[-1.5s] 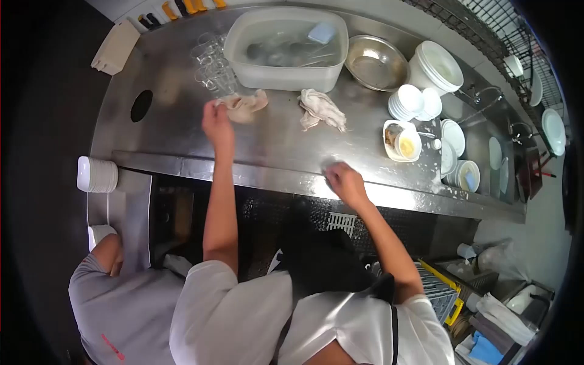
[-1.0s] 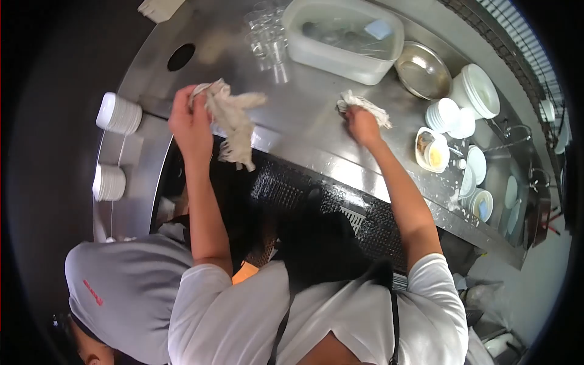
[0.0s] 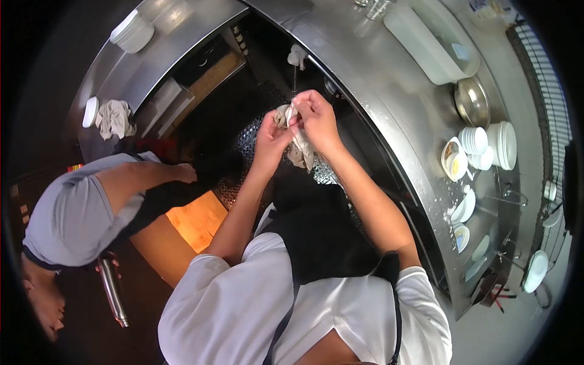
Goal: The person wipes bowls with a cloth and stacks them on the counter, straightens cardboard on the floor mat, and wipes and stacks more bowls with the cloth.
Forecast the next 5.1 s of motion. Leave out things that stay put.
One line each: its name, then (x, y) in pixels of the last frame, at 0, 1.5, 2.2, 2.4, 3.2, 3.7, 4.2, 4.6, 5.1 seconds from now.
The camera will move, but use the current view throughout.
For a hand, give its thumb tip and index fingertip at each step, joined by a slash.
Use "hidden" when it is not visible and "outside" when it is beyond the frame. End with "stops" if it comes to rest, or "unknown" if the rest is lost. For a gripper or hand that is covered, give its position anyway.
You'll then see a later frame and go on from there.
frayed beige rag: (294, 146) (307, 78) (308, 71) (299, 71) (307, 69) (307, 69) hidden hidden hidden
small white rag: (299, 133) (308, 71) (308, 68) (299, 66) (304, 66) (304, 66) hidden hidden hidden
large cream drying cloth: (115, 120) (115, 120) (115, 120) (115, 120) (115, 120) (115, 120) (114, 110) (171, 46) (127, 28)
left hand: (293, 124)/(291, 113) (320, 67)/(330, 61) (327, 81)/(326, 72) (327, 61)/(327, 54) (277, 122)/(265, 112) (153, 94)/(141, 94) (131, 97)/(130, 100) (149, 43)/(147, 42) (118, 27)/(117, 22)
right hand: (295, 100)/(294, 104) (354, 164)/(353, 163) (350, 147)/(348, 147) (348, 144)/(346, 144) (334, 119)/(330, 121) (279, 95)/(277, 97) (247, 58)/(246, 62) (169, 43)/(164, 48) outside

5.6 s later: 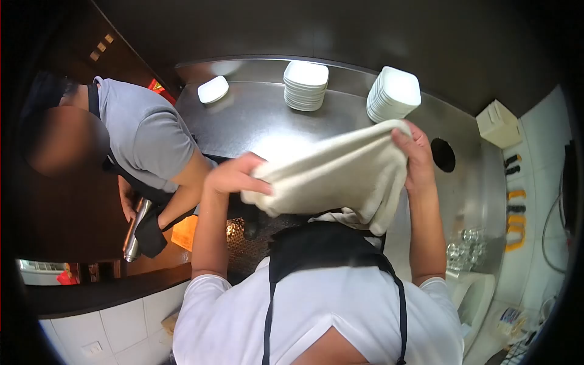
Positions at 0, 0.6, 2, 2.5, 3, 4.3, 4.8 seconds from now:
large cream drying cloth: (338, 173) (322, 130) (298, 121) (301, 118) (288, 120) (253, 123) (275, 119)
white square bowl: (307, 74) (308, 71) (339, 83) (310, 94) (307, 87) (283, 103) (294, 109)
left hand: (263, 189)/(271, 178) (321, 112)/(317, 109) (327, 93)/(321, 89) (307, 108)/(308, 106) (297, 108)/(296, 103) (272, 106)/(270, 106) (283, 99)/(278, 90)
right hand: (389, 131)/(379, 127) (323, 87)/(326, 80) (336, 150)/(333, 137) (364, 99)/(359, 80) (291, 92)/(293, 82) (319, 112)/(317, 95) (308, 104)/(303, 95)

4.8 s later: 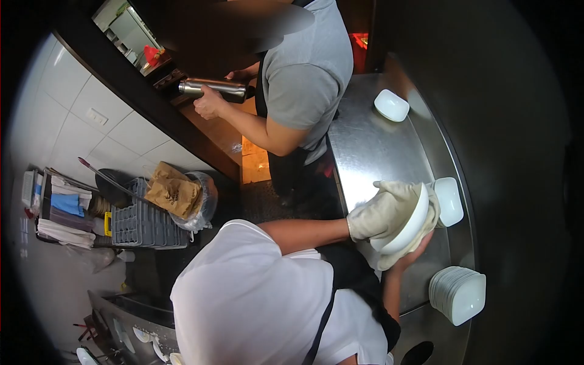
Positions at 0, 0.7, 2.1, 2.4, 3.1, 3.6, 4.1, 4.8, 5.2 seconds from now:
large cream drying cloth: (387, 214) (389, 192) (383, 166) (372, 181) (376, 183) (392, 159) (412, 239) (438, 256) (429, 227)
short stack of white square bowls: (391, 105) (391, 105) (405, 134) (410, 151) (418, 162) stops
white square bowl: (407, 222) (406, 150) (408, 131) (414, 149) (421, 159) stops
white square bowl: (448, 201) (448, 201) (448, 201) (448, 201) (454, 203) (469, 210) (444, 252) (448, 201) (443, 242)
left hand: (412, 211)/(420, 198) (397, 145)/(399, 143) (396, 121)/(393, 122) (396, 140)/(396, 139) (392, 154)/(395, 150) (408, 159)/(413, 139) (429, 262)/(455, 242) (437, 184)/(444, 174) (444, 228)/(446, 221)
right hand: (417, 235)/(426, 220) (386, 195)/(389, 192) (386, 218)/(375, 223) (402, 229)/(405, 226) (439, 220)/(439, 224) (473, 232)/(469, 225) (426, 277)/(464, 266) (463, 308)/(473, 290) (459, 242)/(467, 239)

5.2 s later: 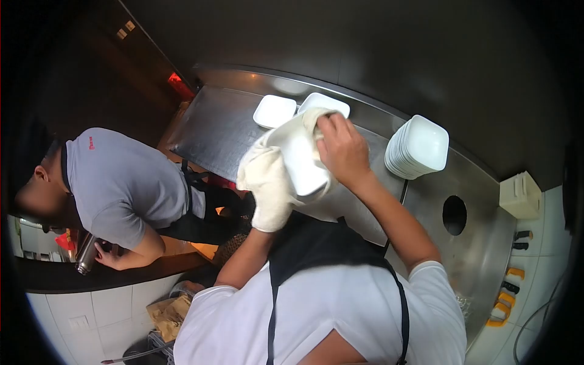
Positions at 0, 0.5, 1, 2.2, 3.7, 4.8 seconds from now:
large cream drying cloth: (272, 173) (294, 175) (272, 152) (258, 141) (212, 120) (238, 137)
white square bowl: (303, 162) (324, 129) (280, 125) (273, 103) (246, 87) (246, 87)
white square bowl: (326, 103) (326, 103) (326, 103) (326, 103) (271, 123) (270, 122)
left hand: (286, 156)/(283, 148) (299, 154)/(294, 142) (282, 143)/(286, 137) (269, 123)/(265, 125) (234, 102)/(245, 93) (242, 125)/(250, 121)
right hand: (316, 144)/(318, 133) (300, 136)/(306, 129) (287, 148)/(287, 127) (274, 156)/(279, 158) (262, 140)/(278, 111) (243, 102)/(248, 89)

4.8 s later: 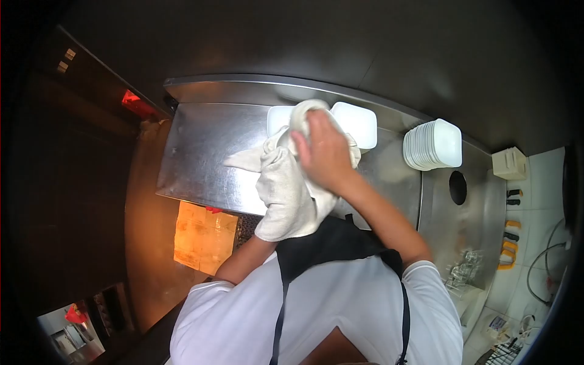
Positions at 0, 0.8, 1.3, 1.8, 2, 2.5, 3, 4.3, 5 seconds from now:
large cream drying cloth: (290, 182) (273, 166) (285, 183) (289, 172) (290, 174) (282, 160) (293, 182) (280, 186) (286, 173)
white square bowl: (312, 151) (294, 158) (283, 143) (293, 123) (290, 119) (290, 119) (290, 119) (290, 119) hidden
white square bowl: (357, 125) (357, 125) (357, 125) (357, 125) (357, 125) (363, 120) (327, 153) (296, 134) (291, 126)
left hand: (277, 160)/(286, 154) (280, 150)/(280, 140) (282, 140)/(287, 141) (289, 143)/(286, 144) (290, 143)/(288, 147) (291, 140)/(293, 139) (291, 159)/(286, 159) (290, 155)/(286, 143) (279, 144)/(282, 146)
right hand: (300, 139)/(307, 121) (327, 172)/(323, 151) (314, 178)/(304, 167) (340, 171)/(340, 165) (356, 159)/(358, 146) (379, 130)/(374, 133) (358, 180)/(358, 159) (296, 157)/(291, 143) (318, 169)/(312, 161)

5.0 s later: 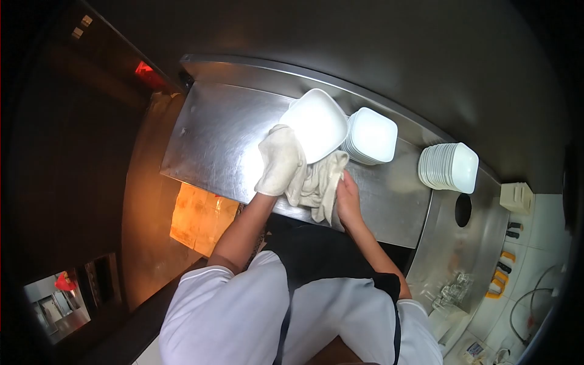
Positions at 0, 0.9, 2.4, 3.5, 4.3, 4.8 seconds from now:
large cream drying cloth: (301, 173) (319, 199) hidden hidden hidden hidden
white square bowl: (314, 125) (300, 129) hidden hidden hidden hidden
flattened cardboard sheet: (203, 219) (203, 219) (207, 220) (210, 212) (213, 220) (215, 223)
black perforated rubber floor mat: (260, 237) (260, 237) (260, 237) (244, 234) (248, 235) (247, 240)
left hand: (298, 142)/(301, 145) (287, 236)/(286, 233) (239, 241)/(232, 238) stops
right hand: (335, 175)/(329, 165) (327, 175)/(337, 166) (231, 206)/(233, 197) (228, 188)/(226, 186) (239, 196)/(238, 193) (240, 199)/(242, 197)

